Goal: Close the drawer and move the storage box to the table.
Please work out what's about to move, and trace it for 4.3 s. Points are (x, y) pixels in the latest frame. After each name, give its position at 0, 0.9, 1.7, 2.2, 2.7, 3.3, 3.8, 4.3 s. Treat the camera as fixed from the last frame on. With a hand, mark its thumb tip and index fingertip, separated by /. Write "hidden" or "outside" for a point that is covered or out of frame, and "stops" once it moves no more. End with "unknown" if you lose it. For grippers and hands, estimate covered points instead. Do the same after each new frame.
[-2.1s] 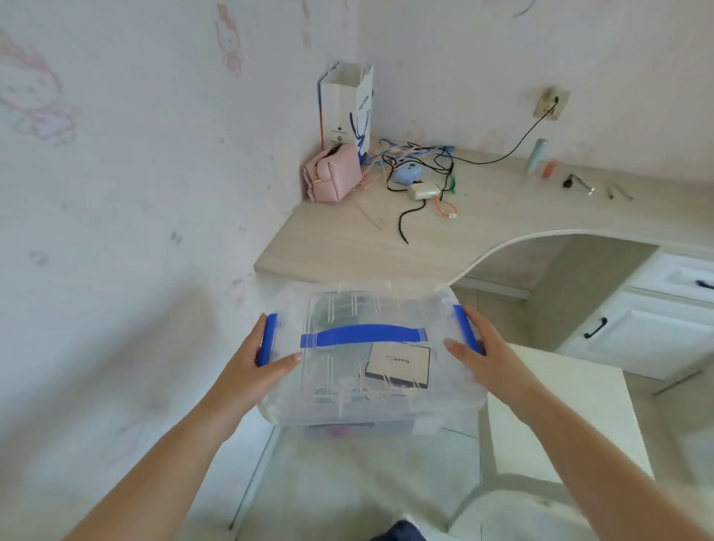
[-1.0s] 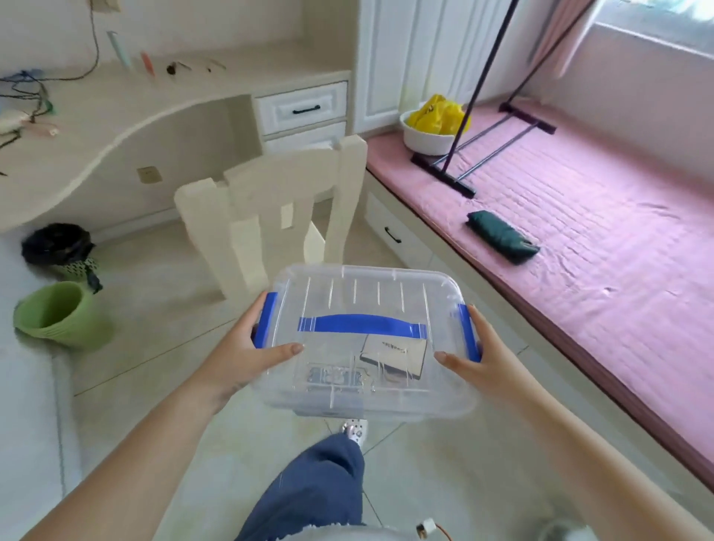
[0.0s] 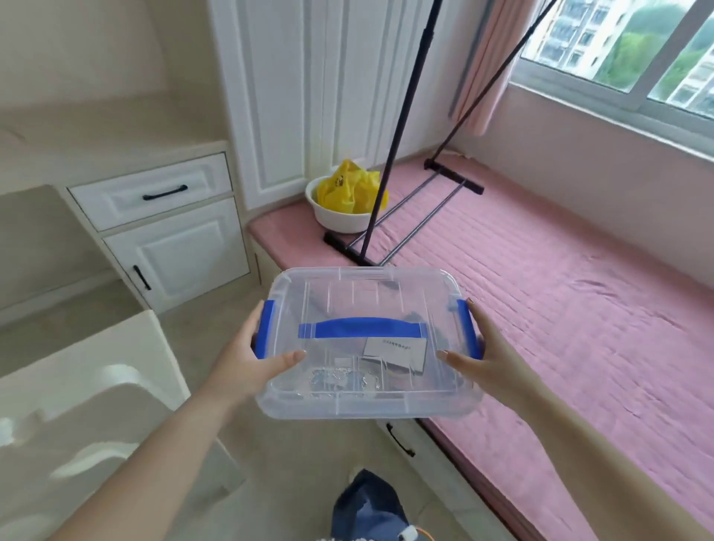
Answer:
clear plastic storage box with blue latches: (367, 348) (211, 159) (123, 80) (113, 79) (110, 84) (109, 83) (111, 87) (113, 88)
clear box lid with blue handle: (366, 339) (207, 150) (115, 70) (107, 69) (105, 77) (105, 77) (107, 80) (105, 73)
ornate blue and white makeup palette: (340, 380) (202, 185) (118, 102) (107, 97) (105, 102) stops
cream rectangular palette with black border: (395, 352) (237, 178) (145, 102) (139, 100) (138, 106) stops
left hand: (312, 349)/(270, 292) (162, 156)/(121, 140) (65, 69)/(41, 64) (55, 65)/(42, 64) (50, 67)/(43, 71) (44, 68)/(45, 78) (36, 80)/(51, 91) (46, 58)/(51, 73)
right hand: (437, 347)/(463, 294) (251, 144)/(260, 119) (160, 63)/(160, 54) (150, 62)/(153, 57) (148, 69)/(154, 67) (151, 63)/(153, 69) (162, 69)/(160, 77) (158, 67)/(160, 69)

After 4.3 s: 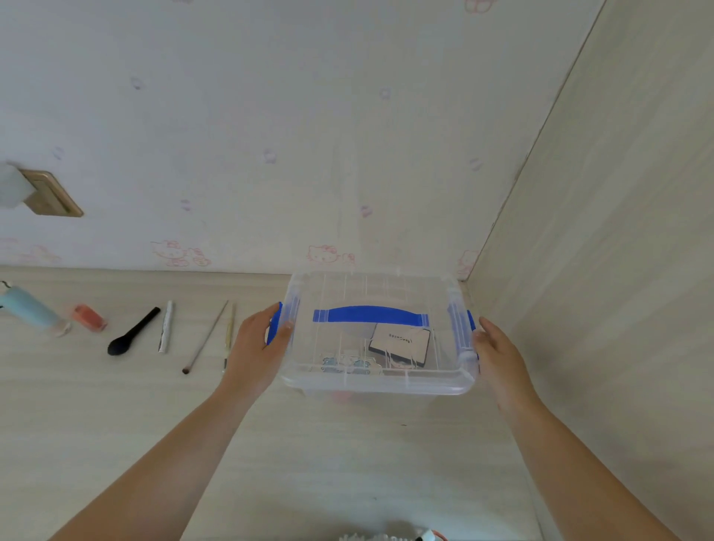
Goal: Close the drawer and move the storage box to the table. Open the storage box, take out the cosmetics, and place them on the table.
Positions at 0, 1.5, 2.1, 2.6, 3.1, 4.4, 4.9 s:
clear box lid with blue handle: (375, 328) (375, 263) (374, 273) (375, 283) (374, 274) stops
ornate blue and white makeup palette: (349, 364) (349, 364) (349, 364) (349, 364) (349, 364) (348, 373) (356, 350)
cream rectangular palette with black border: (399, 342) (399, 342) (399, 342) (399, 342) (399, 342) (397, 341) (395, 318)
left hand: (291, 318)/(293, 316) (316, 250)/(280, 235) (315, 236)/(302, 236) (321, 246)/(304, 247) (324, 251)/(306, 225) (350, 379)/(347, 360) (363, 356)/(362, 339)
right hand: (475, 332)/(476, 315) (429, 258)/(455, 233) (423, 243)/(459, 234) (417, 256)/(454, 242) (427, 247)/(449, 222) (393, 349)/(386, 318) (392, 315)/(382, 294)

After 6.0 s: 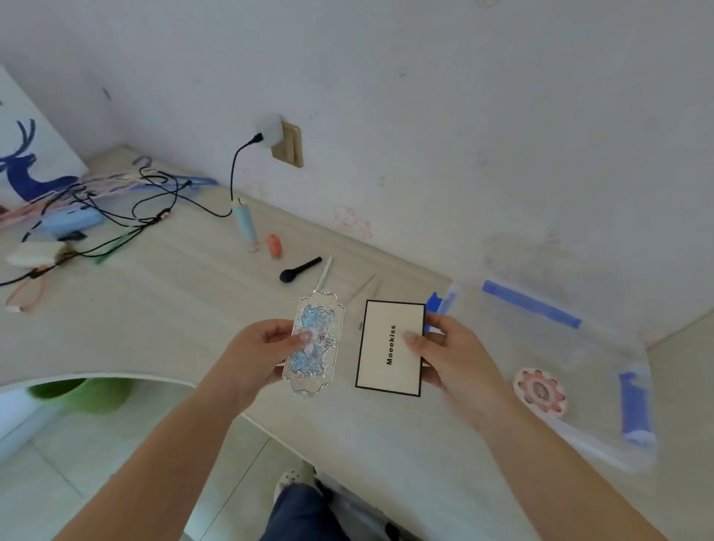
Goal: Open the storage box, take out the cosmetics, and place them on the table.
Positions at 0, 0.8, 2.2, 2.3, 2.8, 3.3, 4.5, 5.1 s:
ornate blue and white makeup palette: (315, 344) (221, 291) (220, 287) stops
cream rectangular palette with black border: (392, 347) (256, 303) stops
left hand: (315, 335)/(315, 337) (218, 283)/(219, 285) (220, 283)/(213, 267) (221, 276)/(217, 258) (303, 246)/(304, 233) (493, 296)/(498, 281) (466, 400)/(477, 381) (461, 404)/(480, 384)
right hand: (405, 334)/(406, 316) (266, 301)/(275, 298) (257, 297)/(271, 310) (260, 289)/(281, 301) (324, 270)/(330, 262) (565, 324)/(567, 310) (539, 412)/(528, 367) (534, 416)/(521, 369)

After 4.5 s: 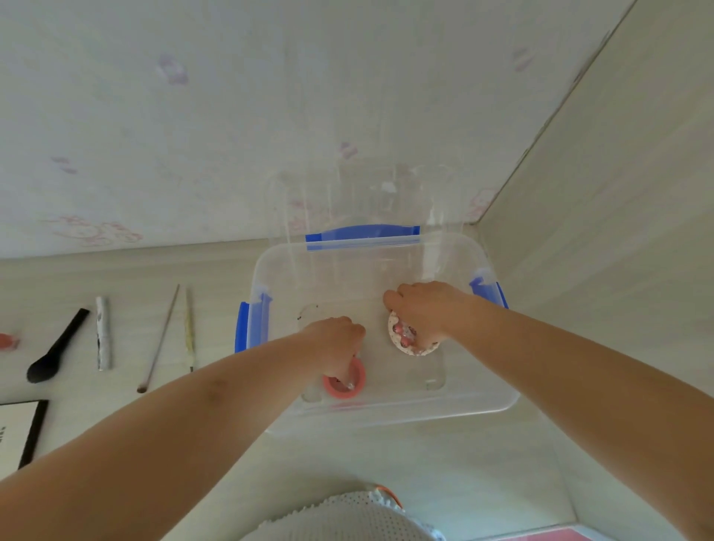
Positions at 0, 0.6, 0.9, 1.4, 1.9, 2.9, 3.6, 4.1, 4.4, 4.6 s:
small round pink blush compact: (344, 378) (344, 377) (344, 377) (313, 341) (78, 388) (86, 452) (96, 433) (88, 446) stops
round white compact with pink floral pattern: (413, 332) (415, 334) (416, 336) (389, 292) (210, 344) (169, 433) (172, 420) stops
left hand: (350, 380)/(354, 345) (347, 390)/(357, 348) (353, 381)/(357, 351) (325, 341)/(324, 317) (105, 378)/(106, 365) (92, 443)/(95, 443) (115, 451)/(102, 404) (87, 403)/(86, 365) (136, 329)/(139, 298) (205, 275)/(202, 251)
right hand: (419, 347)/(393, 302) (417, 352)/(389, 305) (414, 342)/(397, 309) (387, 287)/(385, 253) (205, 334)/(213, 301) (179, 426)/(194, 418) (174, 421)/(198, 401) (139, 397)/(147, 381) (221, 321)/(211, 313) (339, 259)/(339, 245)

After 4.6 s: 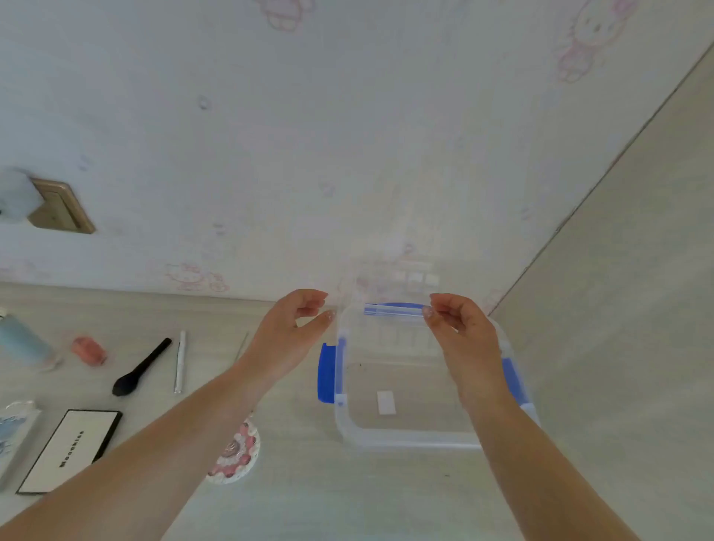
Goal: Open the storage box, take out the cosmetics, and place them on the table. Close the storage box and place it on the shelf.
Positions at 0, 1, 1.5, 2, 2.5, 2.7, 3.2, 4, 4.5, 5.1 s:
clear plastic storage box with blue latches: (424, 377) (424, 377) (424, 377) (424, 377) (424, 377) (424, 377) (424, 377) (427, 393) (428, 393) (435, 385)
clear box lid with blue handle: (404, 308) (410, 309) (422, 290) (445, 318) (436, 371) (435, 372) (435, 379) (431, 376) (434, 376) (444, 358)
left hand: (329, 310)/(327, 295) (376, 295)/(340, 268) (379, 285)/(343, 249) (397, 344)/(357, 298) (386, 432)/(364, 392) (386, 437)/(362, 395) (370, 412)/(360, 391) (350, 391)/(339, 363) (351, 386)/(341, 357) (352, 367)/(350, 341)
right hand: (425, 310)/(429, 299) (463, 299)/(491, 281) (483, 288)/(513, 268) (511, 329)/(534, 305) (502, 429)/(528, 385) (501, 435)/(527, 392) (507, 429)/(524, 391) (516, 396)/(519, 379) (518, 395)/(525, 373) (526, 379)/(541, 351)

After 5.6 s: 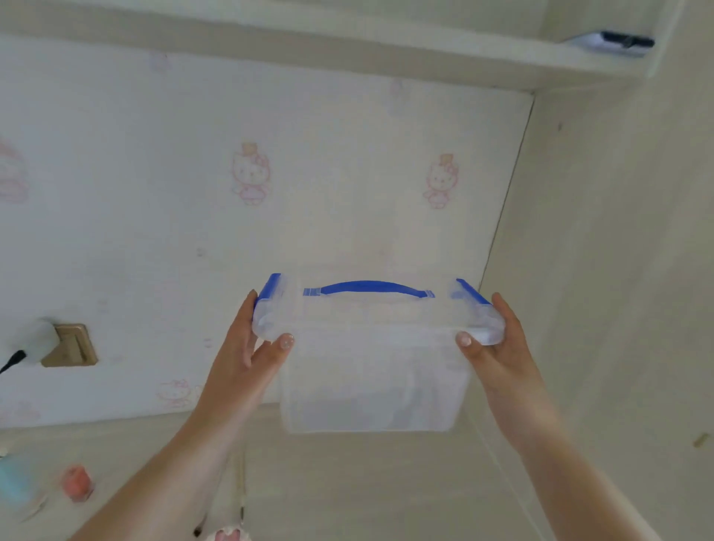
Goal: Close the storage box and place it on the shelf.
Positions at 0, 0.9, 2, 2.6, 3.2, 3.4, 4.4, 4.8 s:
clear plastic storage box with blue latches: (374, 357) (658, 39) outside outside outside outside hidden hidden
clear box lid with blue handle: (371, 299) hidden outside outside outside outside hidden hidden
right hand: (458, 338)/(492, 286) outside outside outside outside outside (233, 486)/(231, 421) (117, 475)/(125, 421)

